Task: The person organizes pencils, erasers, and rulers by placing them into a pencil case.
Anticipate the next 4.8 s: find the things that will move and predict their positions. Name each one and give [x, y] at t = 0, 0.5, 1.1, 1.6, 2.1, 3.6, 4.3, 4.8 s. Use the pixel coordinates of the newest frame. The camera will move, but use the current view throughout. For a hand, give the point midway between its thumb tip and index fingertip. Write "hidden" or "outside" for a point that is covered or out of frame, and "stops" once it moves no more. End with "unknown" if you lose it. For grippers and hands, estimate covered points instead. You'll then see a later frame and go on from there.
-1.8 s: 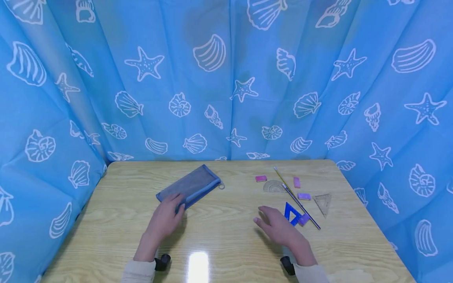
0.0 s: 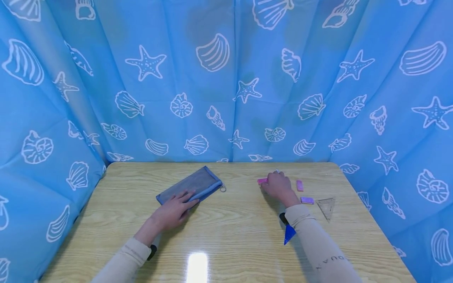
bright pink eraser: [263, 181] [262, 182] [262, 183] [262, 183] [262, 183] [252, 191] [240, 191] [234, 191]
left hand: [199, 202] [199, 199] [198, 199] [197, 198] [194, 193] [187, 186] stops
right hand: [268, 184] [264, 184] [264, 183] [263, 183] [264, 182] [254, 191] [242, 191] [237, 191]

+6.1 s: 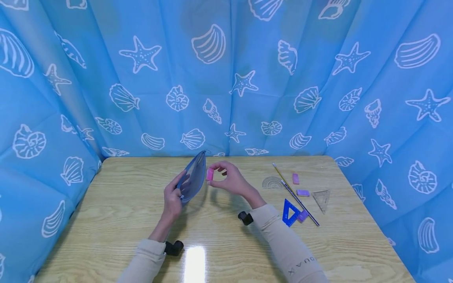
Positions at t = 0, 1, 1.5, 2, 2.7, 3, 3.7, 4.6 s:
right hand: [213, 174] [208, 172] [205, 170] [222, 174] [251, 186] [262, 187] [274, 180] [273, 181]

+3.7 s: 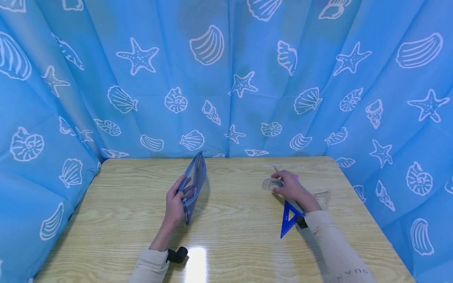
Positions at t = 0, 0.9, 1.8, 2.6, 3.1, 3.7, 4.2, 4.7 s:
clear plastic protractor: [272, 185] [270, 184] [269, 183] [267, 181] [264, 180] [265, 179] [262, 181] [256, 183]
right hand: [274, 181] [273, 183] [272, 180] [271, 180] [269, 175] [268, 173] [265, 176] [259, 177]

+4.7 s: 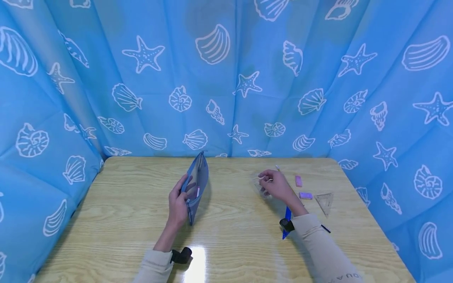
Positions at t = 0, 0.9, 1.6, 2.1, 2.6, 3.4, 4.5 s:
clear plastic protractor: [259, 183] [244, 183] [231, 183] [224, 178] [218, 174] [212, 172] [210, 175]
right hand: [261, 178] [248, 178] [236, 175] [227, 170] [224, 166] [218, 166] [216, 170]

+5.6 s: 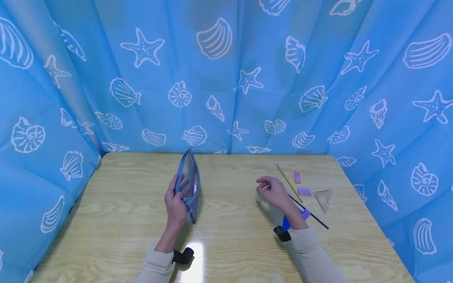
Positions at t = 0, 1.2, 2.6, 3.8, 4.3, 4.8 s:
blue triangle ruler: [288, 219] [288, 219] [292, 215] [287, 212] [284, 208] [276, 207]
right hand: [259, 183] [282, 197] [288, 206] [285, 200] [285, 196] [280, 193]

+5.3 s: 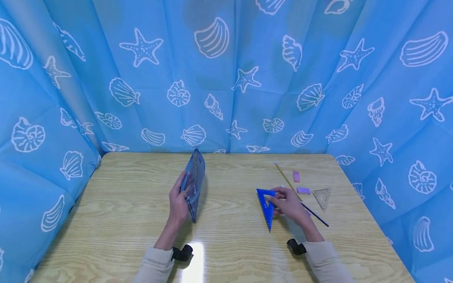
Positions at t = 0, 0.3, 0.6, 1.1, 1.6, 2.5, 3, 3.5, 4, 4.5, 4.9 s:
blue triangle ruler: [268, 204] [261, 203] [255, 199] [247, 193] [238, 180] [216, 167] [213, 166] [209, 165] [203, 171] [203, 180] [202, 186]
right hand: [271, 191] [266, 190] [260, 186] [250, 181] [244, 169] [224, 155] [221, 154] [216, 153] [210, 158] [208, 164] [210, 165]

